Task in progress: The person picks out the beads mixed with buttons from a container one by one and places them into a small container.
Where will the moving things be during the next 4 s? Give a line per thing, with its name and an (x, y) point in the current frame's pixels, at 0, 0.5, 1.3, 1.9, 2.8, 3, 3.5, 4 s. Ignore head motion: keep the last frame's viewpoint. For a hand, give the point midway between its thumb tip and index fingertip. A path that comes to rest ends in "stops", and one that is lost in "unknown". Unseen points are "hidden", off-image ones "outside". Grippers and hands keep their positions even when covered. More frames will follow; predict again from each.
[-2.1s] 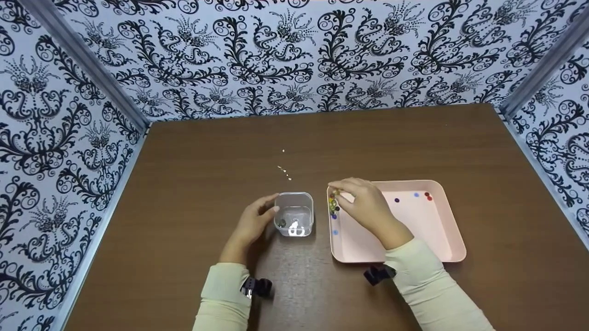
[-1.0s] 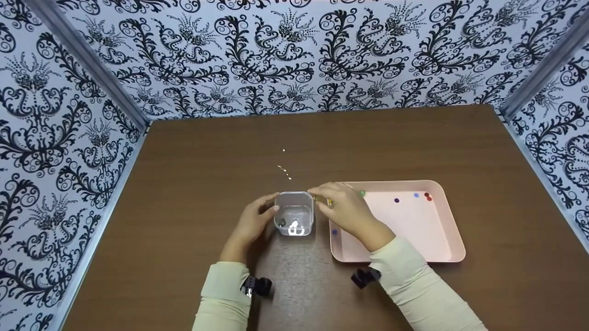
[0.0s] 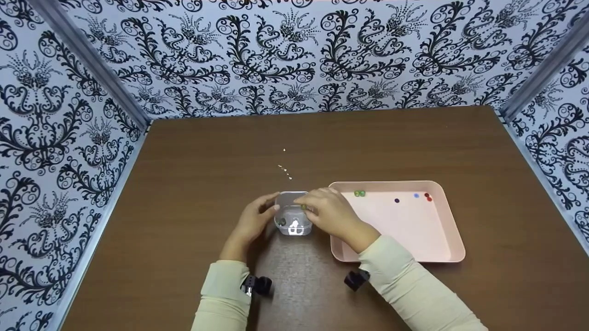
green glass bead: (304, 207) (300, 209) (292, 212) (286, 214) stops
right hand: (302, 208) (298, 211) (294, 214) (294, 207) (308, 200) (311, 198) (320, 193) (329, 188)

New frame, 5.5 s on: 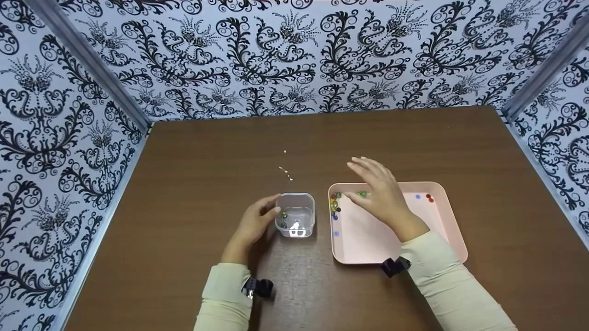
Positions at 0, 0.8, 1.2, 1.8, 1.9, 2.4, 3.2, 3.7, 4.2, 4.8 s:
right hand: (349, 181) (359, 182) (359, 183) (362, 188) (362, 189) (363, 192) (364, 194) stops

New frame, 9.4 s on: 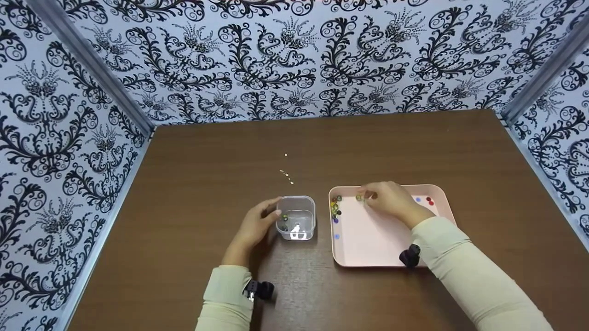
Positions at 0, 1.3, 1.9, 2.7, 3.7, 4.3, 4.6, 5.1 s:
green glass bead: (367, 195) (370, 187) (368, 184) (361, 185) (350, 189) (344, 191) (340, 191) (333, 191)
right hand: (367, 198) (370, 186) (369, 183) (363, 184) (352, 187) (345, 189) (342, 190) (335, 192)

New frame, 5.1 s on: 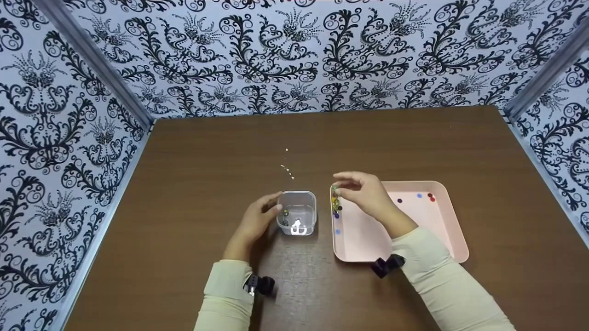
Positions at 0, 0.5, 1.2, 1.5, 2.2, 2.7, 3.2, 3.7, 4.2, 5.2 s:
green glass bead: (335, 187) (328, 189) (318, 193) (315, 194) (307, 199) (303, 203) (300, 205) (299, 207) (298, 208) hidden
right hand: (336, 187) (328, 190) (319, 193) (315, 195) (307, 199) (301, 203) (300, 205) (298, 207) (296, 210) (301, 201)

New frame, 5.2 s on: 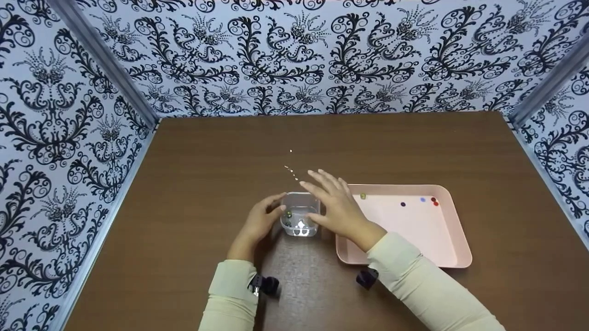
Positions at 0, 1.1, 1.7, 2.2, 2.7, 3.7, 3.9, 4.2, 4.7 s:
right hand: (305, 202) (320, 194) (335, 187) (342, 182) (349, 179) (361, 176) (364, 175) (366, 176) (369, 178)

